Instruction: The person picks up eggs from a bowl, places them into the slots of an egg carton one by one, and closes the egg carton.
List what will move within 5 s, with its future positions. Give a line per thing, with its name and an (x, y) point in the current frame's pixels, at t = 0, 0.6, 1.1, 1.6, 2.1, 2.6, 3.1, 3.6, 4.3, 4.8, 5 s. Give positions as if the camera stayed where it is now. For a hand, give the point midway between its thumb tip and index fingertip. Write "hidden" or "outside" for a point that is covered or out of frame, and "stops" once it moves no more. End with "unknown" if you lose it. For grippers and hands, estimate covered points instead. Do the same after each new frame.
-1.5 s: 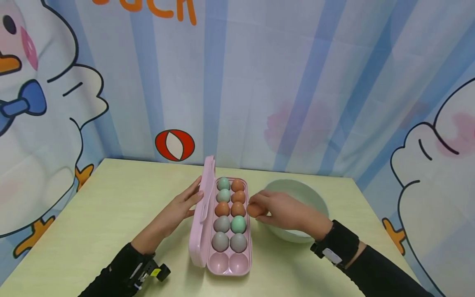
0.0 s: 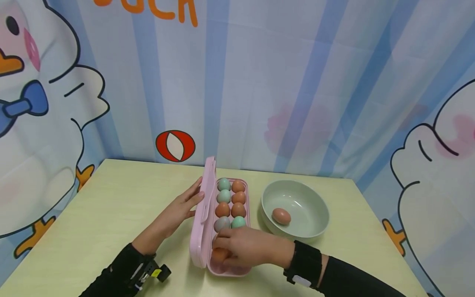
brown egg: (220, 254) (218, 262) stops
right hand: (219, 249) (218, 256) (217, 257) (217, 258) (216, 257) (217, 250) (235, 225) (251, 206) (270, 199) (274, 205) (275, 208)

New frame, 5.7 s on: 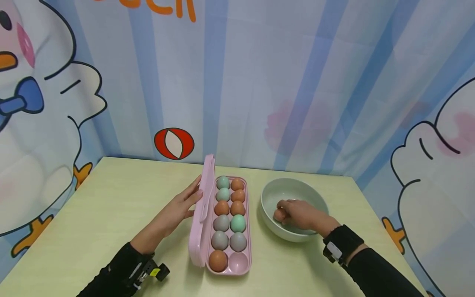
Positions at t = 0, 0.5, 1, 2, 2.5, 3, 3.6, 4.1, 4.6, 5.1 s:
brown egg: (281, 214) (282, 209) (281, 200) (251, 221) (244, 238) (239, 254) (237, 264) (236, 265) stops
right hand: (277, 210) (278, 205) (276, 198) (249, 216) (243, 233) (239, 244) (238, 251) (236, 254) (237, 254) (236, 247)

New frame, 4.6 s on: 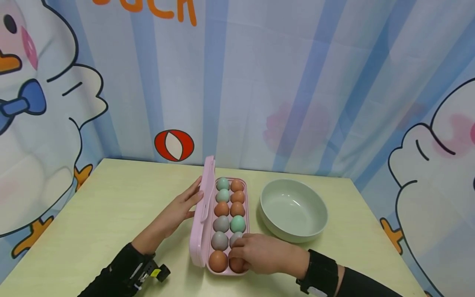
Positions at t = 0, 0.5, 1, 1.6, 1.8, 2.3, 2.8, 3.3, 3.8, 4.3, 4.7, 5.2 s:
pink egg carton: hidden hidden hidden (222, 221) (222, 221) (222, 221) (218, 219) (211, 218) stops
right hand: (237, 254) (236, 247) (242, 223) (245, 211) (246, 211) (246, 215) (242, 214) (236, 214) (233, 213) (235, 190) (226, 180) (225, 181)

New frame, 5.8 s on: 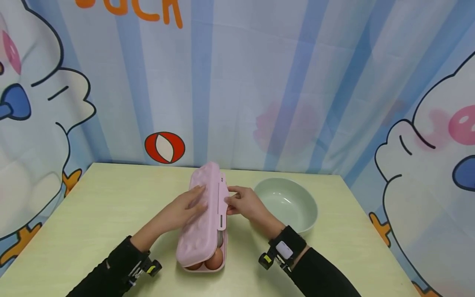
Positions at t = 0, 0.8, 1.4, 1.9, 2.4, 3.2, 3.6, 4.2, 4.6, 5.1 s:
right hand: (226, 191) (232, 193) (226, 200) (226, 202) (226, 202) (225, 192) stops

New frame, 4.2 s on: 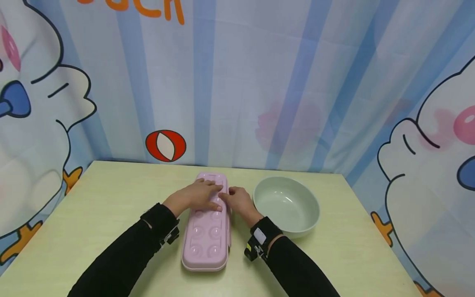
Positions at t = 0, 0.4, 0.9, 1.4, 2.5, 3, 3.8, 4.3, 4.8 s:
right hand: (225, 188) (225, 189) (225, 189) (225, 188) (225, 209) (224, 218) (223, 222) stops

